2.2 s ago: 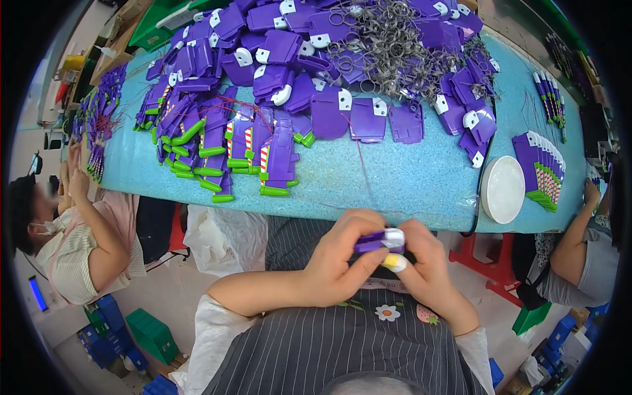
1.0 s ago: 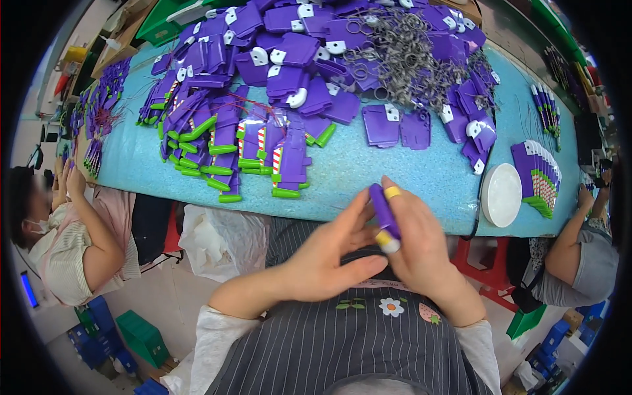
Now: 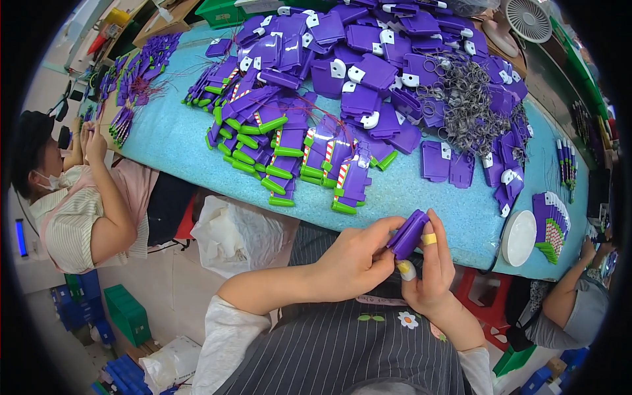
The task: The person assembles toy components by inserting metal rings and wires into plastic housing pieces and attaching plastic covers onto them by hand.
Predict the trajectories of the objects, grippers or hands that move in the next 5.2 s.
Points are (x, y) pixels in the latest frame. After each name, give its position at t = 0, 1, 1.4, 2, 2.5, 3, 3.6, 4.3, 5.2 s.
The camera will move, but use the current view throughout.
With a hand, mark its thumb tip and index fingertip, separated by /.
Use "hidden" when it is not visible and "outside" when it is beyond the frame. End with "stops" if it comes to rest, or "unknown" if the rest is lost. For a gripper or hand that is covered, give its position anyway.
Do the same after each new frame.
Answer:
purple housing base half: (404, 232) (425, 236) (326, 190) (377, 195) (394, 189) (413, 256) (422, 252) (436, 278) (422, 238)
purple cover half with white corner: (413, 236) (473, 212) (441, 208) stops
purple striped wing with green tip and wire: (354, 180) (354, 180) (354, 180) (453, 193) (418, 227) (420, 253) (420, 288) hidden (426, 271)
left hand: (391, 254)/(403, 222) (413, 244)/(414, 239) (313, 190)/(317, 179) (360, 194)/(366, 180) (389, 201)/(406, 181) (403, 268)/(410, 246) (415, 268)/(428, 244) (423, 283)/(437, 262) (420, 256)/(427, 234)
right hand: (405, 256)/(428, 222) (475, 232)/(478, 213) (425, 233)/(441, 203) (461, 221)/(460, 214) (413, 256)/(404, 247) (476, 213)/(467, 193) (442, 254)/(456, 243) (482, 212)/(492, 198) (432, 254)/(439, 233)

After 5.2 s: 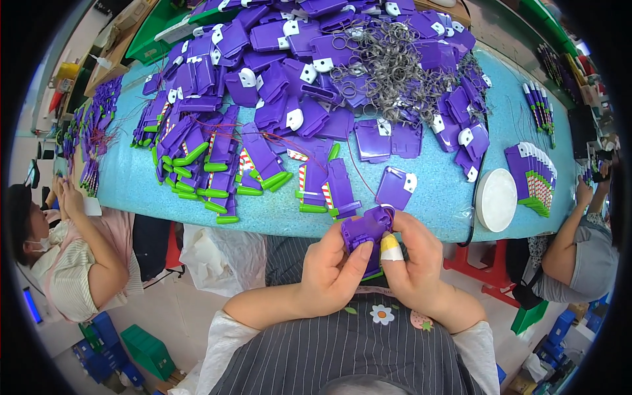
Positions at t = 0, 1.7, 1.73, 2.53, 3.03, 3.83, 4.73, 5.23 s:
purple housing base half: (366, 228) (387, 268) (387, 269) (406, 244) (402, 284) (371, 266) (383, 264) (359, 225)
purple cover half with white corner: (395, 188) (395, 188) (395, 188) (395, 188) (395, 188) (389, 270) (385, 276) (366, 237)
purple striped wing with green tip and wire: (371, 265) (390, 295) (390, 295) (399, 286) (386, 297) (370, 310) (384, 298) (384, 262)
metal spring ring: hidden (503, 186) (500, 188) (427, 247) hidden hidden hidden hidden
left hand: (367, 248)/(372, 223) (376, 286)/(393, 267) (378, 285)/(396, 265) (400, 266)/(411, 238) (389, 294)/(402, 279) (373, 297)/(385, 261) (379, 289)/(381, 267) (367, 249)/(368, 235)
right hand: (383, 242)/(385, 219) (511, 197)/(517, 197) (507, 196)/(513, 197) (435, 254)/(438, 246) (426, 288)/(428, 272) (399, 273)/(395, 248) (398, 281)/(410, 267) (390, 286)/(391, 265)

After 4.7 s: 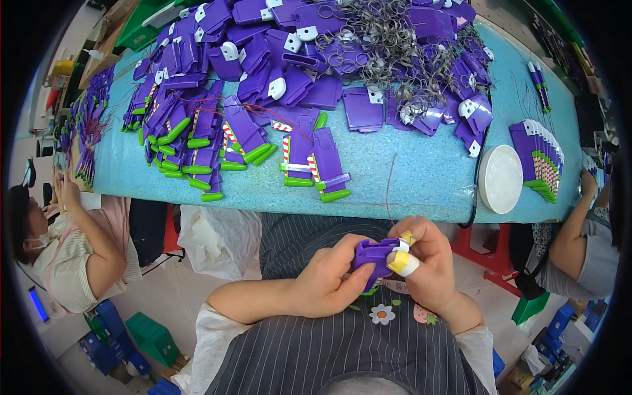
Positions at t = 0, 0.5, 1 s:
purple housing base half: (375, 245) (346, 201) (348, 215)
purple cover half with white corner: (377, 258) (355, 214) (356, 222)
purple striped wing with green tip and wire: (372, 283) (378, 243) (381, 246)
left hand: (371, 272)/(373, 248) (355, 227)/(356, 212) (357, 231)/(355, 216)
right hand: (391, 264)/(405, 249) (383, 269)/(385, 246) (388, 260)/(388, 248)

